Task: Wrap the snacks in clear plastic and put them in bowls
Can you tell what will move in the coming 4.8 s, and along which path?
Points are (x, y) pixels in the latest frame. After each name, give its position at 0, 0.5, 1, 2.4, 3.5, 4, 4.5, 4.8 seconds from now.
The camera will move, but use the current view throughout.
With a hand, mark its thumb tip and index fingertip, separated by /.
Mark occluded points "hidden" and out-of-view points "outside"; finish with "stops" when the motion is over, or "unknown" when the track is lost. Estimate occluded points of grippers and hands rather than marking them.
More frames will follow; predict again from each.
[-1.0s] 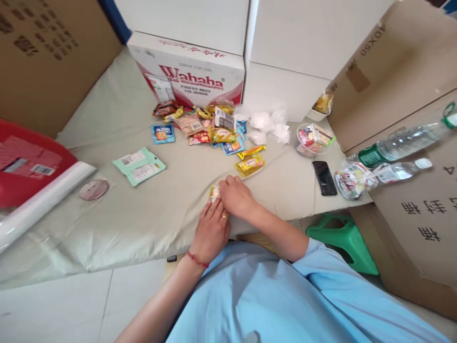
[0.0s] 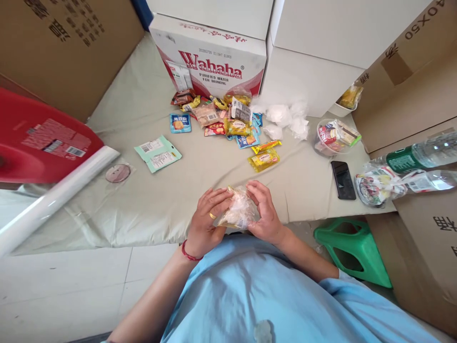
pale yellow snack packet: (237, 209) (253, 200) (342, 138) (363, 118) (361, 114) stops
clear plastic sheet: (239, 208) (254, 200) (342, 138) (363, 118) (361, 114) stops
clear bowl of snacks: (334, 137) (334, 137) (334, 137) (346, 121) (342, 116) stops
clear plastic sheet: hidden hidden (274, 131) (274, 131) (265, 147) (219, 186) (228, 192) (227, 191)
small folded plastic piece: hidden hidden hidden hidden (268, 145) (275, 149) (255, 130) (255, 130)
left hand: (224, 217)/(236, 202) (240, 210)/(235, 194) (227, 208)/(226, 200) (228, 211)/(234, 207) (221, 208)/(223, 204) (216, 189)/(214, 194) (217, 197)/(224, 194) (225, 192)/(224, 196)
right hand: (243, 217)/(247, 186) (252, 211)/(241, 200) (359, 128)/(357, 126) (346, 134)/(344, 132) (271, 152)/(275, 156) (276, 154)/(281, 158) (234, 192)/(234, 192) (241, 189)/(236, 191)

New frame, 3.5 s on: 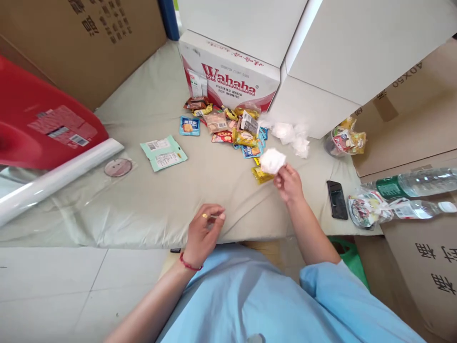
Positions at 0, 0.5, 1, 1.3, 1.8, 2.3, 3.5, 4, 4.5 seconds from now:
clear plastic sheet: (272, 161) (225, 193) (233, 200) (233, 200) (247, 199) (246, 203) (243, 203) (231, 202) (229, 199)
small folded plastic piece: (274, 159) (281, 164) (265, 144) stops
left hand: (223, 216)/(225, 212) (221, 196)/(217, 201) (221, 204)/(227, 202) (229, 199)/(227, 203) (238, 209)/(240, 209) (240, 211)/(241, 213) (241, 209)/(237, 212) (209, 204)/(201, 197) unknown
right hand: (276, 166)/(278, 170) (282, 169)/(285, 173) (239, 201)/(238, 200) (246, 199)/(241, 200) (247, 202)/(250, 204) (251, 206)/(248, 209) (247, 197)/(246, 201) (250, 200)/(250, 205) (235, 210)/(235, 210)

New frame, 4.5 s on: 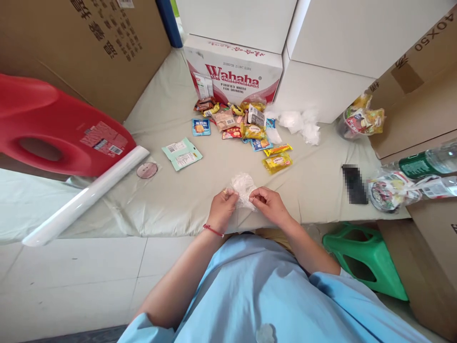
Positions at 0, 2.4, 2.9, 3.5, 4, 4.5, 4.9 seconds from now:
clear plastic sheet: (243, 190) (242, 194) (264, 210) (256, 208) (251, 202) (247, 192) (250, 197)
right hand: (250, 199)/(250, 200) (259, 193)/(260, 194) (306, 175)/(308, 177) (274, 186)/(272, 187) (264, 194)/(262, 186) (278, 184)/(277, 186) (282, 170)/(281, 175)

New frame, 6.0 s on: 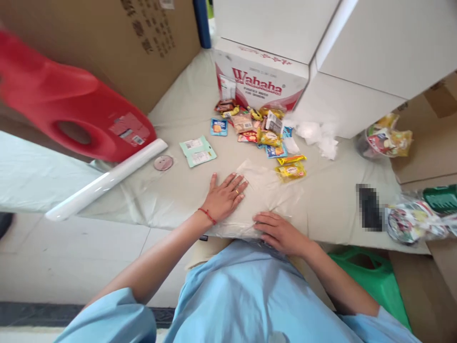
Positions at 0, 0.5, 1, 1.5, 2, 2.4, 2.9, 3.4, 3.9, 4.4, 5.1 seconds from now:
clear plastic sheet: (263, 198) (254, 206) (254, 206) (254, 206) (254, 206) (254, 206) (254, 206) (254, 206) (254, 206) (254, 196) (248, 188)
bright yellow snack packet: (291, 171) (286, 173) (327, 175) (257, 195) (259, 192) (265, 196) (265, 196) (265, 196) (265, 196) (265, 196) hidden
mint green snack packet: (198, 152) (198, 152) (198, 152) (198, 152) (198, 152) (198, 152) (215, 140) (250, 200) (257, 195) stops
left hand: (243, 195)/(249, 184) (240, 201)/(244, 185) (241, 198)/(244, 182) (240, 197)/(244, 183) (239, 195)/(241, 180) (234, 197)/(238, 183) (233, 197)/(237, 183) (234, 197)/(237, 182) (221, 234)/(232, 220) (218, 212)/(221, 211) (239, 210)/(249, 202)
right hand: (261, 237)/(253, 231) (296, 180)/(285, 166) (329, 176)/(323, 174) (258, 191)/(259, 182) (263, 200)/(254, 189) (234, 166)/(237, 163) (227, 144)/(229, 146) (255, 214)/(256, 211) (264, 221)/(266, 213) (284, 216)/(280, 218) (271, 187)/(270, 189)

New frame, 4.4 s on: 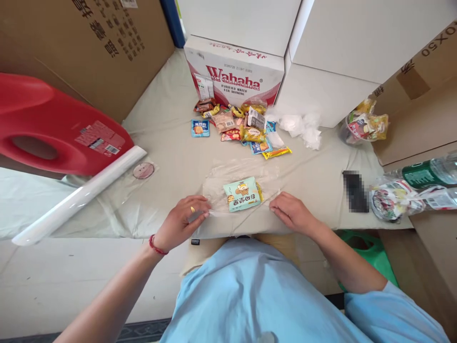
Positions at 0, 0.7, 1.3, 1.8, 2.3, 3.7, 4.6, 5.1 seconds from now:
clear plastic sheet: (241, 193) (236, 186) (241, 182) (227, 187) (236, 191) (239, 184) (259, 180) (319, 167)
bright yellow snack packet: (259, 193) hidden hidden hidden hidden hidden (256, 184) (318, 168)
mint green snack packet: (242, 194) (242, 194) (245, 189) (241, 189) (242, 190) (238, 184) (263, 176) (315, 166)
left hand: (206, 214)/(210, 212) (226, 209)/(235, 200) (246, 195)/(254, 188) (244, 197)/(250, 197) unknown
right hand: (273, 210)/(269, 213) (259, 183)/(258, 186) (250, 167)/(252, 159) (249, 191)/(246, 194) (244, 206)/(231, 201) (244, 181)/(246, 184) (266, 172)/(260, 178) (330, 160)/(322, 163)

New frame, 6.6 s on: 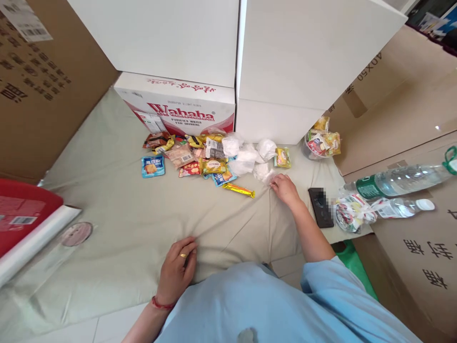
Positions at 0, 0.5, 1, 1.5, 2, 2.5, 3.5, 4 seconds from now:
clear plastic sheet: (266, 174) (231, 215) (228, 209) (216, 216) (205, 216) (213, 209) (230, 213) (229, 210)
left hand: (194, 252)/(199, 246) (224, 227)/(221, 222) (188, 220)/(190, 223) (169, 229)/(170, 230) (159, 224)/(148, 229) (195, 226)/(205, 226) (200, 234)/(204, 224) (195, 232)/(188, 245)
right hand: (272, 184)/(272, 184) (230, 219)/(235, 223) (244, 210)/(250, 211) (235, 214)/(234, 211) (232, 219)/(230, 219) (210, 245)/(208, 234) (245, 214)/(248, 217) (227, 175)/(226, 164)

